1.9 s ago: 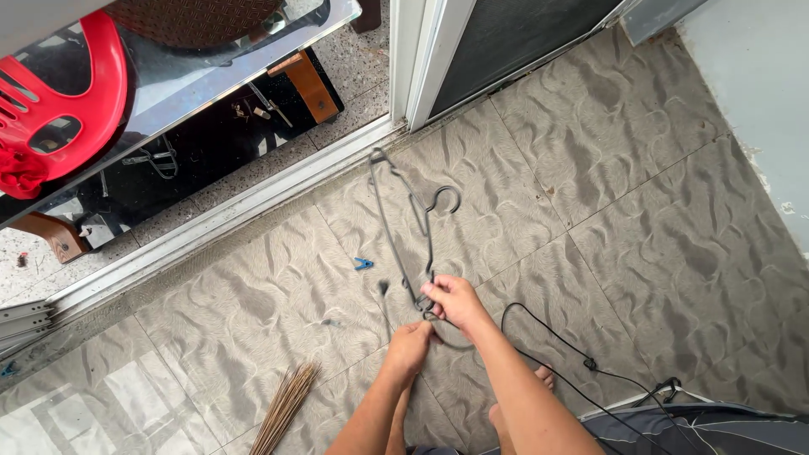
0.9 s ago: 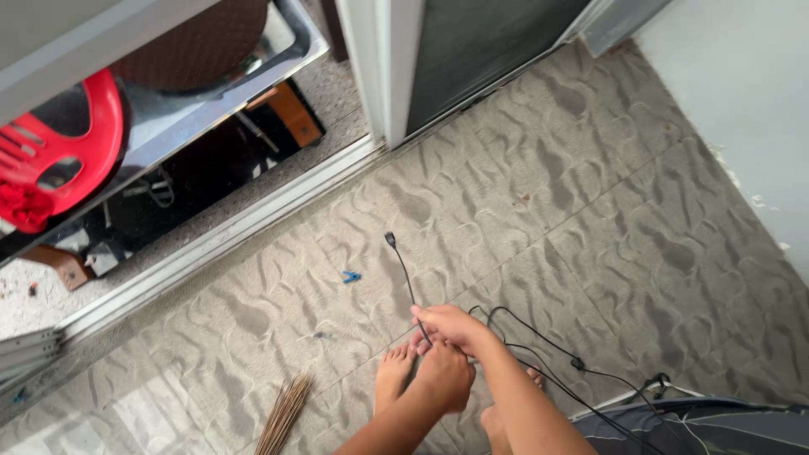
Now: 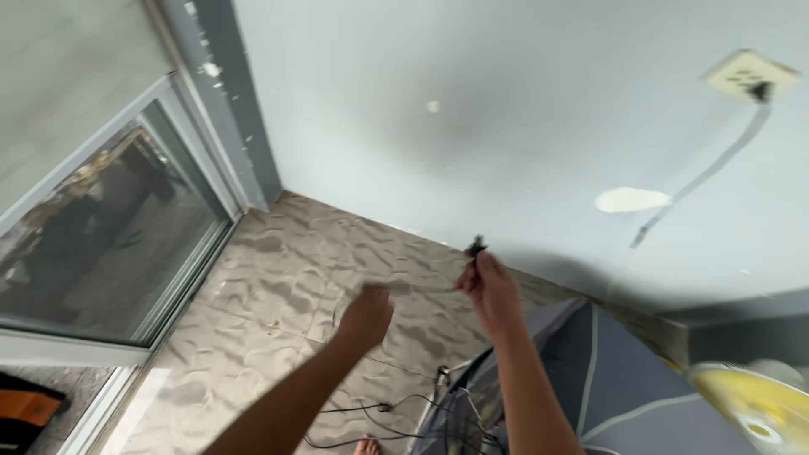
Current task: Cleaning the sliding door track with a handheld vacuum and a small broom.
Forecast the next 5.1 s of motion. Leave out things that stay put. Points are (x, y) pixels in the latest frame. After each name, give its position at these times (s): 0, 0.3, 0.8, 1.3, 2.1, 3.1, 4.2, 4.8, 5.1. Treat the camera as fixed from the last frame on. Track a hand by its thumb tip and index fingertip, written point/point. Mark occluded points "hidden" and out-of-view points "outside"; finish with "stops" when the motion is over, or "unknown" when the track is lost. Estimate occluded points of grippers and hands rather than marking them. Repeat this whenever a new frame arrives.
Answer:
black power cord with plug: (458, 286) (541, 223) (633, 45) outside outside (415, 178) stops
dark gray handheld vacuum: hidden hidden hidden hidden hidden outside (605, 415) (540, 276) (354, 299)
left hand: (379, 318)/(379, 310) (474, 243)/(472, 235) (524, 147)/(524, 143) outside (589, 32)/(619, 11) (523, 410)/(521, 400) (556, 411)/(551, 378) (465, 314)/(453, 311) (323, 335)/(302, 346)
right hand: (486, 254)/(466, 255) (605, 211)/(582, 213) (659, 89)/(638, 98) (646, 56)/(631, 69) (651, 62)/(636, 72) outside outside/(612, 420) (576, 315)/(542, 280) (410, 268)/(374, 252)

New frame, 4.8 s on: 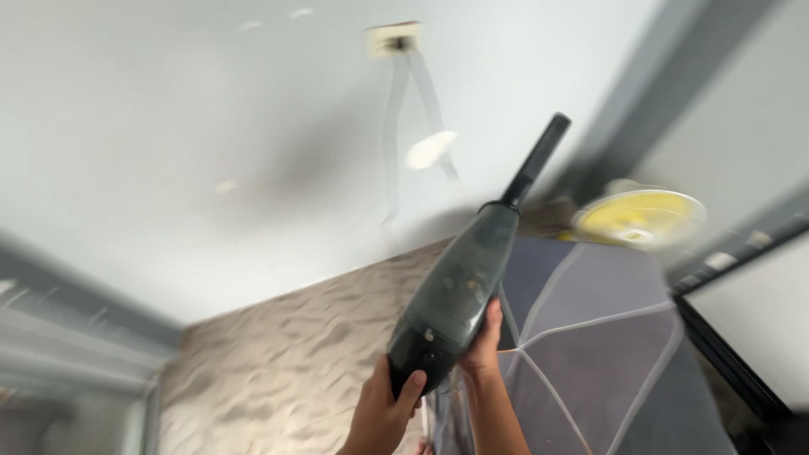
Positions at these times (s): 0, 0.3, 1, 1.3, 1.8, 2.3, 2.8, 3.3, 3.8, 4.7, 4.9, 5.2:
dark gray handheld vacuum: (455, 291) (320, 444) outside outside outside outside outside outside outside outside outside outside
left hand: (421, 378)/(411, 376) outside outside outside outside outside outside outside outside outside outside outside
right hand: (500, 302)/(459, 288) (349, 376)/(309, 382) outside outside (265, 413)/(238, 447) outside outside (227, 433)/(218, 449) (230, 445)/outside (240, 440)/outside (237, 440)/outside (229, 454)/outside

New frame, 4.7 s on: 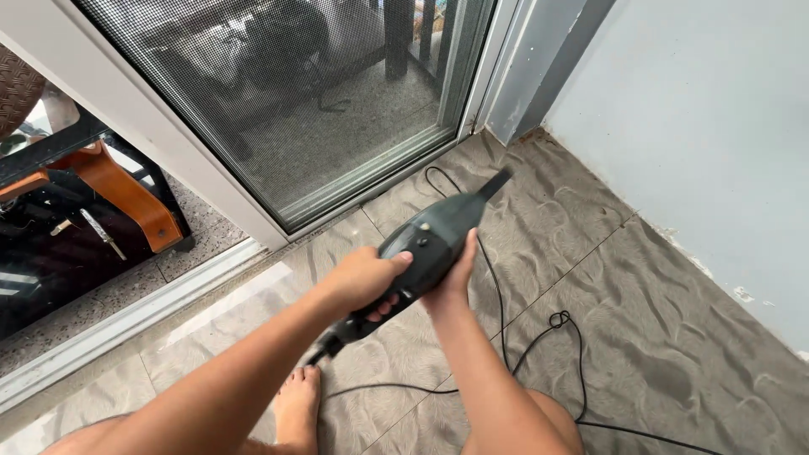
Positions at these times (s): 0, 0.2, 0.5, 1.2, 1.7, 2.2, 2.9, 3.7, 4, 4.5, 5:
dark gray handheld vacuum: (420, 253) (419, 246) (402, 245) (417, 243) (458, 242) (449, 206) (457, 161) (493, 152) (504, 157) (515, 151) (514, 154)
left hand: (409, 254)/(395, 286) (410, 251)/(402, 286) (389, 250)/(385, 283) (413, 239)/(410, 270) (459, 241)/(456, 279) (451, 202)/(450, 235) (461, 146)/(460, 175) (509, 132)/(503, 152) (518, 141)/(517, 154) (523, 145)/(520, 162) (517, 139)/(515, 155)
right hand: (478, 232)/(428, 220) (474, 226)/(429, 214) (449, 224)/(406, 218) (464, 223)/(422, 221) (499, 222)/(459, 225) (483, 191)/(447, 202) (495, 148)/(466, 155) (537, 152)/(500, 142) (540, 153)/(511, 151) (550, 149)/(516, 148) (553, 146)/(513, 148)

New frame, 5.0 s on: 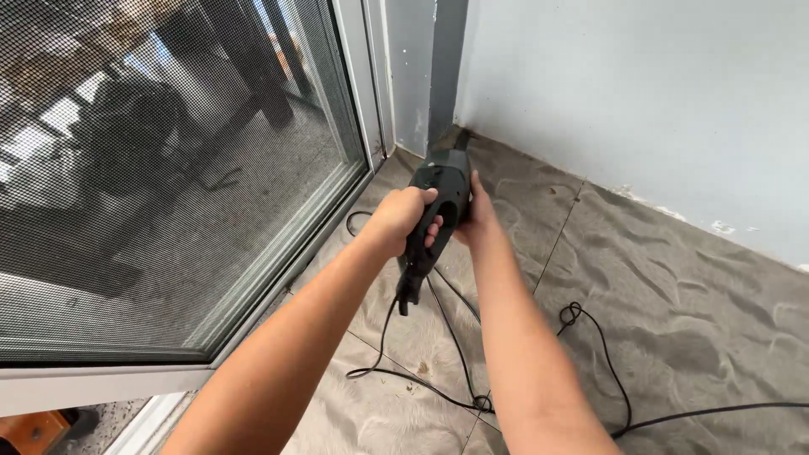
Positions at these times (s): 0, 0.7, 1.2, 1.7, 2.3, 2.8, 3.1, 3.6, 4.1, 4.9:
dark gray handheld vacuum: (437, 200) (522, 243) (575, 253) (575, 251) (508, 230) (509, 241) (533, 243) (558, 240) (584, 232) (622, 231)
left hand: (433, 191)/(437, 210) (520, 232)/(516, 252) (583, 241)/(578, 260) (591, 235)/(587, 258) (514, 216)/(510, 235) (519, 238)/(518, 260) (537, 239)/(535, 262) (558, 220)/(554, 243) (598, 213)/(602, 232) (636, 208)/(641, 225)
right hand: (477, 171)/(435, 185) (572, 239)/(508, 237) (621, 246)/(566, 251) (622, 245)/(571, 246) (555, 224)/(496, 217) (547, 229)/(497, 239) (572, 230)/(522, 232) (606, 240)/(544, 232) (626, 231)/(590, 226) (664, 229)/(634, 236)

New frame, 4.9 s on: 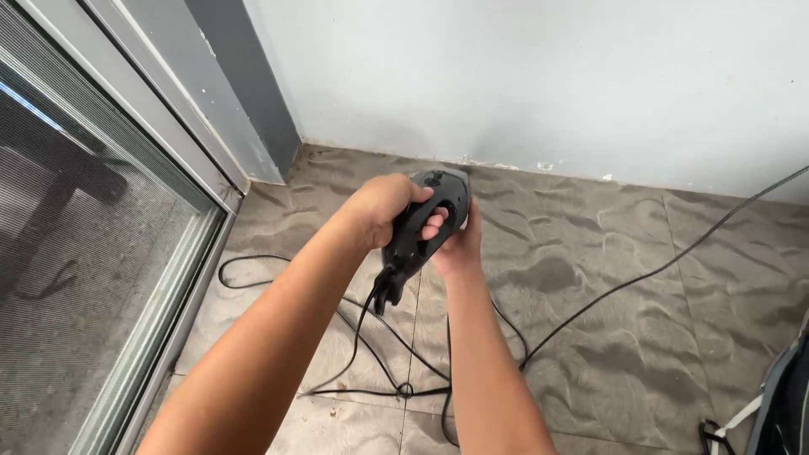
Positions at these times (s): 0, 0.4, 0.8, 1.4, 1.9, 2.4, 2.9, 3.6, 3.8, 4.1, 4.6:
dark gray handheld vacuum: (432, 212) (446, 208) (453, 215) (440, 225) (443, 236) (447, 229) (453, 232) (295, 250) (277, 245) (278, 260) (307, 268)
left hand: (428, 190)/(437, 205) (443, 193)/(453, 210) (452, 193)/(462, 212) (440, 193)/(437, 214) (438, 216)/(428, 243) (453, 212)/(453, 237) (452, 223)/(441, 247) (295, 234)/(305, 260) (278, 231)/(292, 254) (286, 256)/(299, 281) (290, 262)/(312, 291)
right hand: (475, 197)/(447, 213) (487, 196)/(464, 218) (496, 201)/(471, 216) (489, 217)/(438, 212) (489, 224)/(442, 217) (486, 211)/(455, 230) (498, 224)/(449, 221) (344, 213)/(311, 245) (328, 205)/(304, 242) (326, 219)/(298, 243) (349, 230)/(320, 254)

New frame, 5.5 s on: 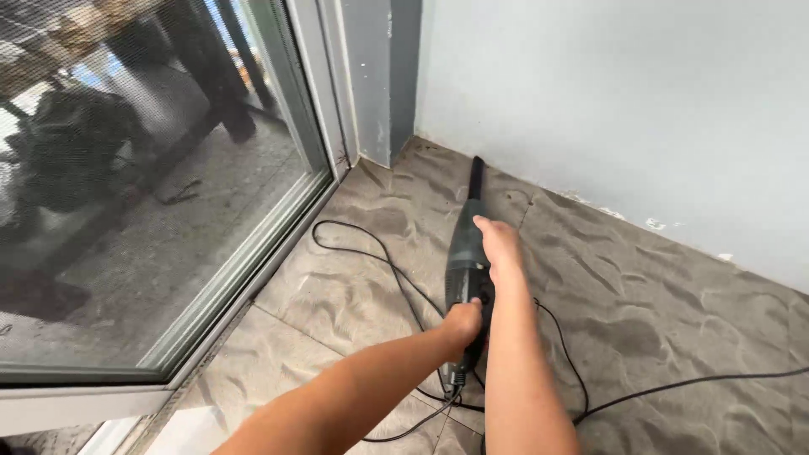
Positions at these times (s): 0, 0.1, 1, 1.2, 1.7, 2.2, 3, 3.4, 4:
dark gray handheld vacuum: (468, 268) (469, 268) (489, 271) (491, 271) (467, 272) (403, 293) hidden hidden hidden
sliding mesh screen door: (149, 183) (149, 183) (149, 183) (149, 183) (149, 183) (149, 183) outside outside outside
left hand: (478, 299)/(489, 322) (479, 302)/(478, 317) (519, 325)/(496, 325) (514, 332)/(511, 343) (379, 203)/(387, 217) (219, 251)/(218, 272) (19, 376)/(63, 395) outside outside
right hand: (478, 218)/(477, 226) (475, 216)/(473, 225) (496, 254)/(507, 249) (496, 255)/(506, 252) (458, 192)/(465, 180) (110, 202)/(94, 191) outside outside (38, 134)/(40, 105)

